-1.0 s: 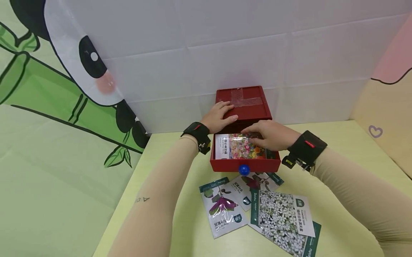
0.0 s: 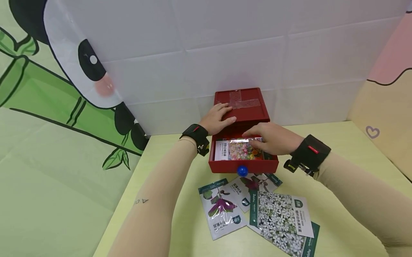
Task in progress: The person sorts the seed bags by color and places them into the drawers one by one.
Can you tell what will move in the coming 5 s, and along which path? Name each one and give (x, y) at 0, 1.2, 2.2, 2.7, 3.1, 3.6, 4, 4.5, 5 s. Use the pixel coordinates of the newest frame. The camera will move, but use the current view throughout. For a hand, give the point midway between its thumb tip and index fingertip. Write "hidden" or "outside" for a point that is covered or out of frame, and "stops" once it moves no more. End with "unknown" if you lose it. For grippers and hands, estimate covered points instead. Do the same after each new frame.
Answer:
red drawer with blue knob: (243, 156) (242, 157) (244, 154) (245, 150) (244, 146) (246, 140) (247, 136) (246, 133) (244, 134)
left hand: (227, 113) (218, 117) unknown
right hand: (240, 142) (259, 166) (261, 161) (262, 154) (260, 150) (261, 139) (261, 134) (260, 130) (256, 127)

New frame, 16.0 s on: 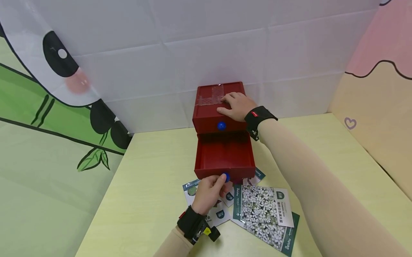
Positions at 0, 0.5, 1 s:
left hand: (221, 179) (218, 182) (209, 188)

